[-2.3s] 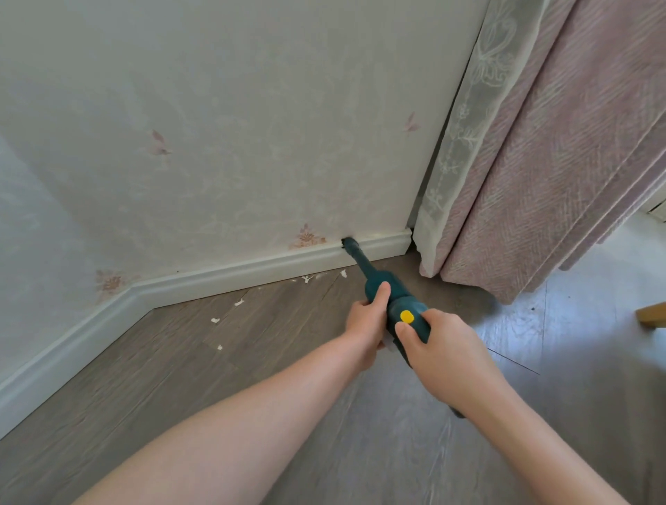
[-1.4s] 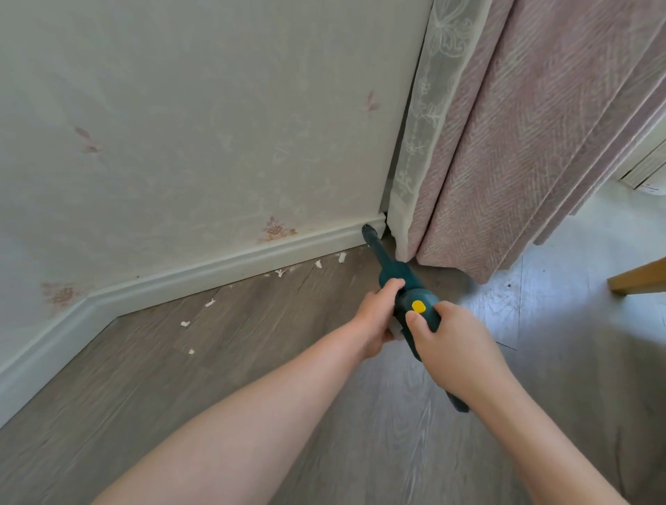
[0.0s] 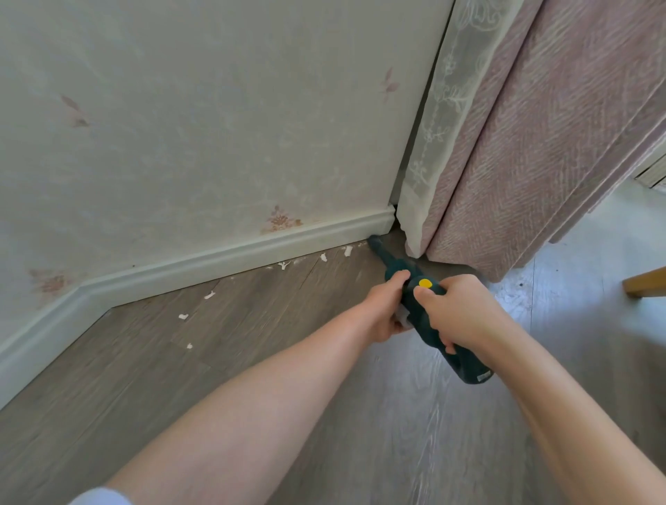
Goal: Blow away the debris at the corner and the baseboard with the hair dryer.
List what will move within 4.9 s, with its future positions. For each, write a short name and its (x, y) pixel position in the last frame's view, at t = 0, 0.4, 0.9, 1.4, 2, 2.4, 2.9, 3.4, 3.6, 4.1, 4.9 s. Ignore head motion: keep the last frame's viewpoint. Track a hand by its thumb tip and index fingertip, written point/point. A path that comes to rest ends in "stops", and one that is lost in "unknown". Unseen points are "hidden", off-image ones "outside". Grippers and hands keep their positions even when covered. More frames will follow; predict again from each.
dark green handheld vacuum-style blower: (418, 293) (419, 301) (379, 316) (354, 326) (347, 326) (313, 340) (277, 342) (249, 371) (236, 379) (253, 388) (293, 337)
left hand: (407, 273)/(415, 289) (404, 273)/(415, 292) (364, 290)/(380, 307) (340, 300)/(359, 316) (335, 301)/(352, 317) (302, 312)/(320, 327) (270, 319)/(291, 332) (233, 340)/(259, 348) (224, 351)/(252, 357) (234, 358)/(261, 365) (280, 311)/(310, 328)
right hand: (422, 288)/(431, 310) (425, 295)/(437, 321) (383, 317)/(398, 343) (355, 331)/(373, 357) (340, 334)/(357, 355) (309, 348)/(323, 371) (267, 357)/(288, 369) (235, 380)/(257, 408) (215, 391)/(242, 413) (232, 397)/(266, 421) (276, 351)/(300, 364)

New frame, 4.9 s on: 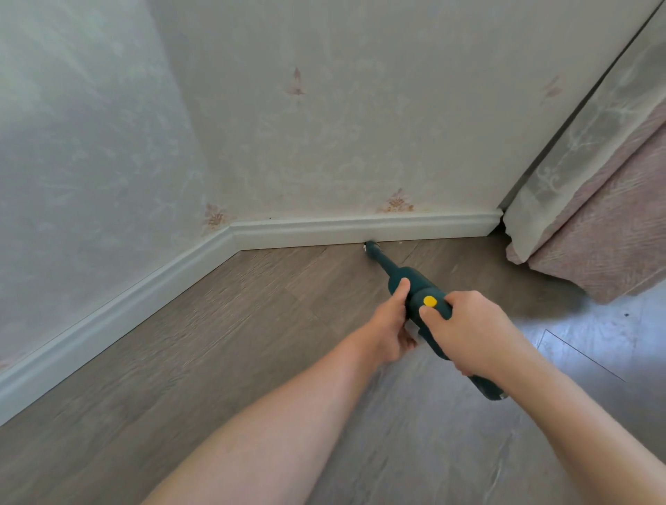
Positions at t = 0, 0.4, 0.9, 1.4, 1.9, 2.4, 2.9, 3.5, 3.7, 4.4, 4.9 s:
dark green handheld vacuum-style blower: (423, 300) (399, 301) (488, 303) (480, 291) (522, 296) (582, 300) (554, 307) (512, 311) (555, 303) (464, 295) (331, 280)
left hand: (407, 277)/(424, 300) (383, 281)/(399, 297) (472, 282)/(483, 300) (459, 268)/(471, 291) (498, 265)/(503, 288) (563, 266)/(563, 287) (541, 278)/(535, 303) (488, 282)/(488, 302) (533, 263)/(525, 285) (443, 259)/(444, 276) (310, 254)/(325, 268)
right hand: (422, 304)/(438, 320) (407, 305)/(421, 321) (492, 308)/(506, 332) (495, 296)/(514, 326) (537, 298)/(558, 330) (604, 298)/(611, 329) (573, 305)/(580, 332) (534, 310)/(546, 334) (584, 300)/(599, 335) (488, 285)/(503, 317) (339, 272)/(364, 297)

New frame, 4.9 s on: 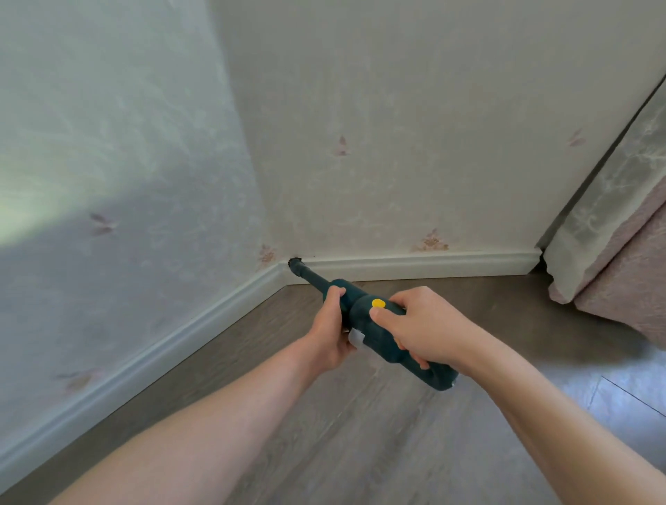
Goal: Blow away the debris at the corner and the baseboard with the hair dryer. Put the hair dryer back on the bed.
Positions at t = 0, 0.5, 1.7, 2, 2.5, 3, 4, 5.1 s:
dark green handheld vacuum-style blower: (367, 313) (354, 331) (570, 356) (578, 349) (457, 301) (280, 159) hidden hidden
left hand: (348, 290)/(361, 303) (334, 311)/(349, 323) (554, 319)/(553, 342) (560, 312)/(559, 336) (434, 271)/(437, 297) (258, 154)/(285, 195) unknown
right hand: (376, 306)/(398, 328) (357, 323)/(377, 344) (588, 350)/(601, 379) (596, 341)/(617, 375) (474, 275)/(496, 308) (261, 25)/(317, 107) unknown

